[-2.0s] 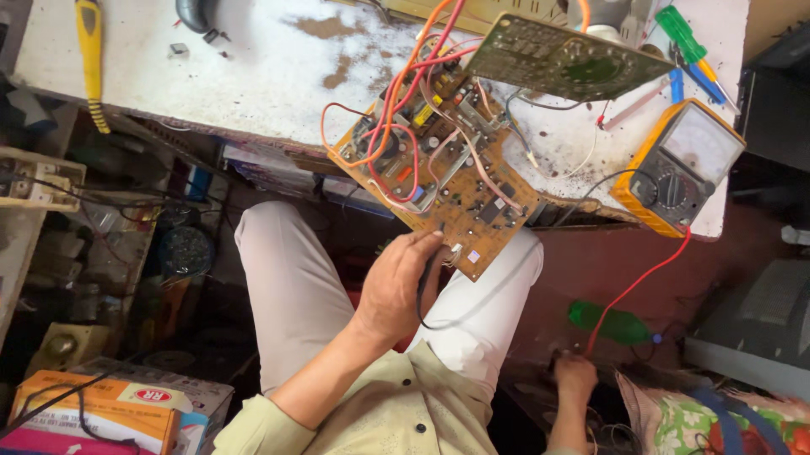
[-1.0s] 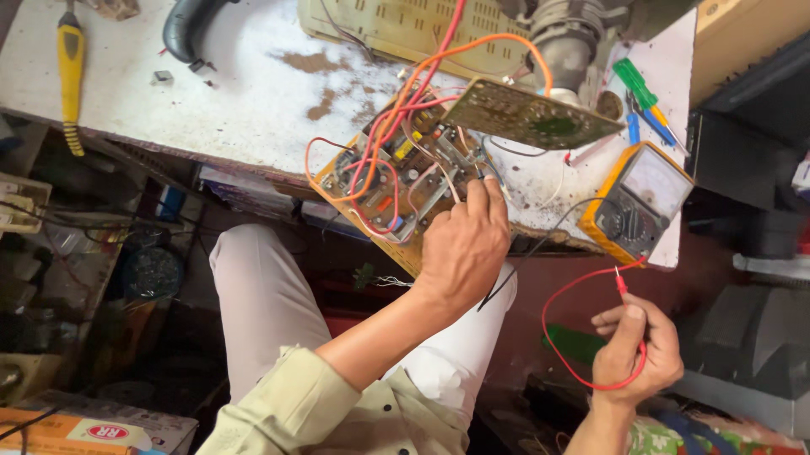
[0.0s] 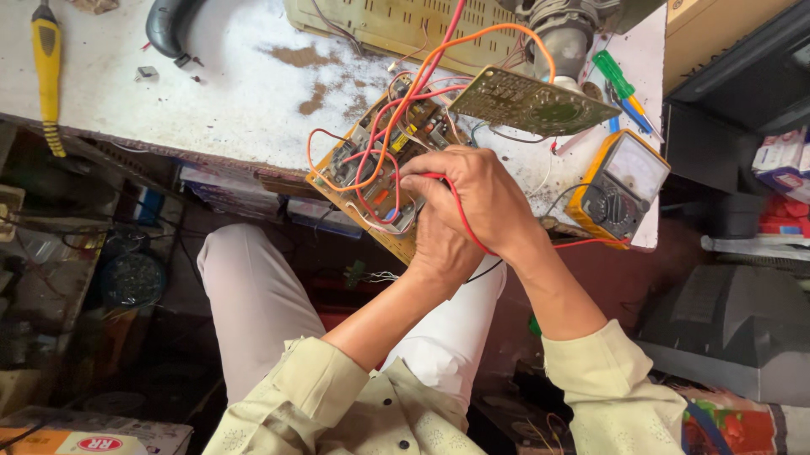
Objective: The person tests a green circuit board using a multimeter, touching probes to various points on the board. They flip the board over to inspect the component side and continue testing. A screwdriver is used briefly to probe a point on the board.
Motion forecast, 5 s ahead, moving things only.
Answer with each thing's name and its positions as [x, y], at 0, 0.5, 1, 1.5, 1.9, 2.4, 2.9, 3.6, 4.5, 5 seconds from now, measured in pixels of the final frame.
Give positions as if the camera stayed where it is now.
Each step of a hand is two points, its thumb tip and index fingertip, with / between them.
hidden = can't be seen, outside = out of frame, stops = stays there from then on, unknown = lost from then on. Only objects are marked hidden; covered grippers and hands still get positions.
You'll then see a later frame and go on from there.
large green and brown circuit board: [392, 171] [380, 178] [389, 177] [391, 167] [392, 171] [393, 171] [392, 169] [379, 181] [411, 187] [418, 186]
red multimeter probe: [428, 176] [408, 177] [428, 172] [419, 175] [419, 174] [431, 165] [422, 169] [408, 171] [519, 297] [515, 283]
black multimeter probe: hidden hidden hidden hidden hidden hidden hidden hidden [502, 314] [510, 250]
left hand: [480, 208]/[475, 184] [466, 207]/[454, 179] [479, 207]/[477, 182] [483, 212]/[479, 192] [481, 211]/[476, 194] [482, 208]/[478, 192] [481, 213]/[476, 191] [471, 203]/[469, 164] [488, 325]/[475, 318] [293, 209]/[306, 170]
right hand: [410, 186]/[407, 171] [400, 189]/[398, 176] [410, 180]/[405, 169] [408, 184]/[404, 170] [406, 183]/[403, 169] [412, 174]/[408, 162] [405, 176]/[404, 168] [394, 181]/[398, 170] [517, 327]/[508, 309] [473, 303]/[492, 285]

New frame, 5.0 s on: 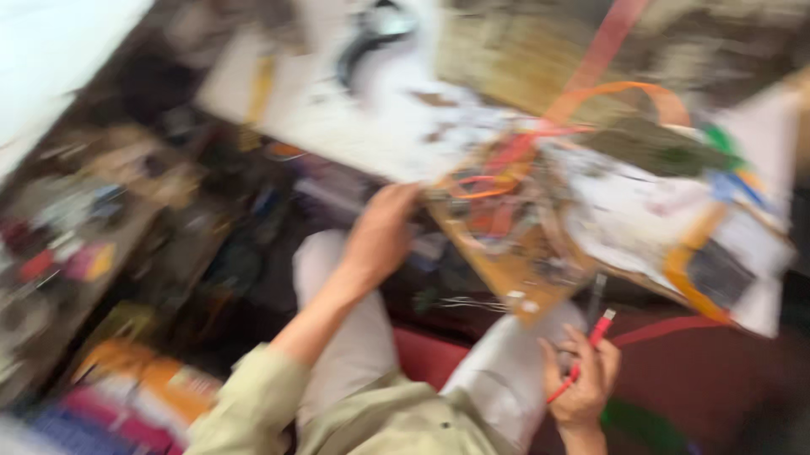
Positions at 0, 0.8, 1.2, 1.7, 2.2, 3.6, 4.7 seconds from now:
large green and brown circuit board: [513, 221] [538, 205] [531, 164] [535, 161] [549, 166] [532, 160] [532, 160]
red multimeter probe: [596, 335] [704, 273] [686, 217] [676, 225] [704, 323] [577, 264] [544, 216]
black multimeter probe: [595, 301] [652, 251] hidden hidden hidden [447, 242] [453, 242]
left hand: [401, 221]/[421, 189] [437, 137]/[460, 136] [494, 49]/[496, 50] [517, 53]/[506, 55] [469, 139]/[465, 124] [458, 242]/[452, 225] [466, 242]/[462, 225]
right hand: [548, 347]/[571, 332] [682, 287]/[678, 287] [664, 185]/[661, 196] [651, 201]/[652, 208] [677, 318]/[674, 313] [584, 279]/[592, 264] [543, 225]/[555, 218]

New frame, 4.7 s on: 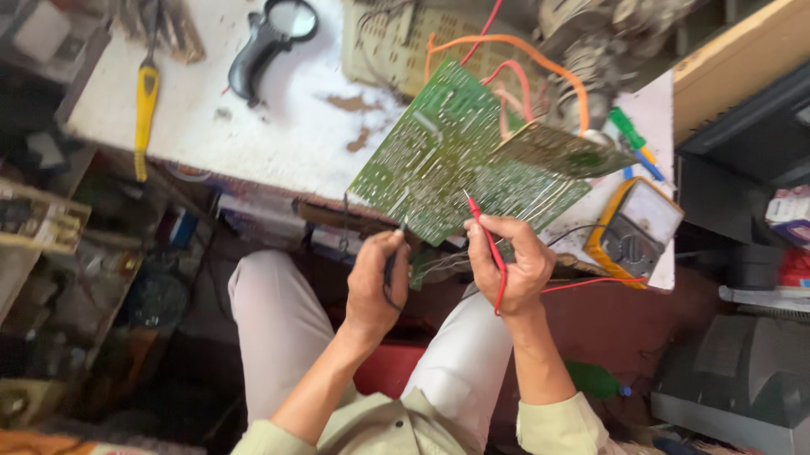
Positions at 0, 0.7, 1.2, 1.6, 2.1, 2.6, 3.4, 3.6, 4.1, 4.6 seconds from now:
red multimeter probe: [478, 216] [521, 235] [515, 244] [475, 222] [458, 205] [454, 203] stops
black multimeter probe: [394, 253] [426, 210] [425, 209] [424, 208] [422, 213] [422, 203] stops
left hand: [406, 250]/[401, 234] [431, 211]/[431, 190] [431, 206]/[432, 182] stops
right hand: [479, 225]/[489, 218] [517, 249]/[530, 241] [513, 255]/[522, 245] [473, 231]/[485, 226] [454, 217]/[466, 213] [448, 222]/[462, 218] [452, 218]/[462, 213] stops

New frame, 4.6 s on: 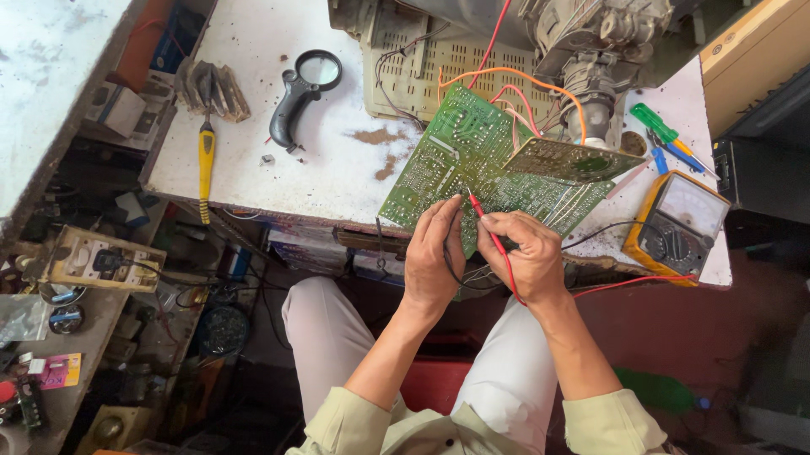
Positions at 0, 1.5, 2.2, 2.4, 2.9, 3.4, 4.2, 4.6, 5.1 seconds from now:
red multimeter probe: [480, 211] outside outside outside outside [782, 143] [489, 211] stops
black multimeter probe: [453, 221] [757, 112] outside outside [701, 2] hidden hidden hidden hidden
left hand: [457, 219]/[455, 196] [543, 296]/[544, 273] [436, 330]/[439, 323] [428, 328]/[431, 321] [406, 333]/[401, 326] [398, 349]/[396, 343] [382, 357]/[378, 353] [383, 357]/[380, 353] [396, 356]/[393, 354]
right hand: [479, 227]/[485, 221] [791, 138]/[802, 128] outside outside outside [749, 172]/[725, 167] [489, 216]/[498, 213] [486, 218]/[497, 218] [484, 221]/[495, 221]

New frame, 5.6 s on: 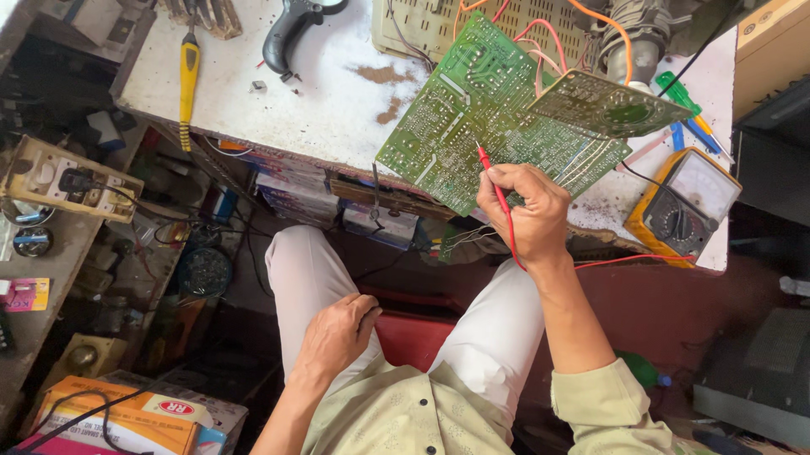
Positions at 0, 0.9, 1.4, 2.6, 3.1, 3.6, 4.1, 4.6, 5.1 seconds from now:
red multimeter probe: [487, 163] [458, 183] [454, 184] [456, 182] [453, 182] [453, 210] [435, 201] [436, 204] [468, 202]
right hand: [483, 178]/[493, 177] [458, 196]/[470, 195] [453, 203]/[461, 198] [456, 196]/[466, 195] [456, 199]/[465, 196] [456, 225]/[465, 221] [436, 219]/[443, 213] [438, 221]/[444, 216] [465, 212]/[477, 214]

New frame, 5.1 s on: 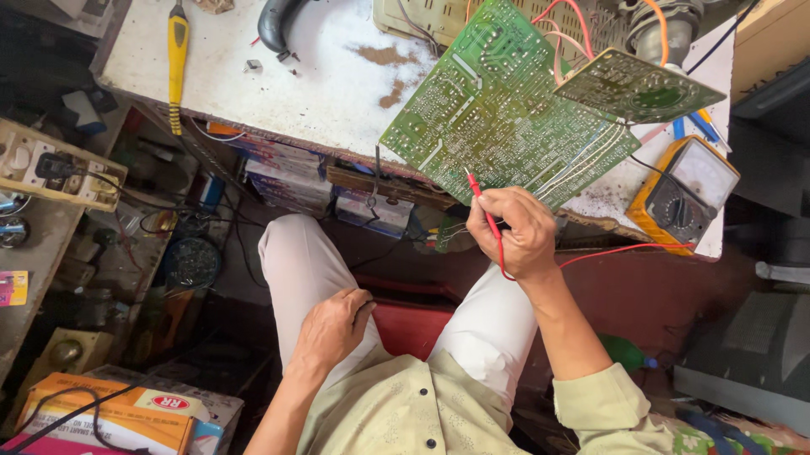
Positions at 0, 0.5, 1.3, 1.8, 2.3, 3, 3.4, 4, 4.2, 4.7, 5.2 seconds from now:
red multimeter probe: [477, 190] [470, 190] [469, 186] [464, 187] [485, 167] [494, 146] stops
right hand: [474, 200]/[487, 201] [469, 203]/[481, 202] [466, 199]/[478, 199] [462, 200]/[473, 199] [481, 183]/[493, 184] [489, 163]/[503, 163] stops

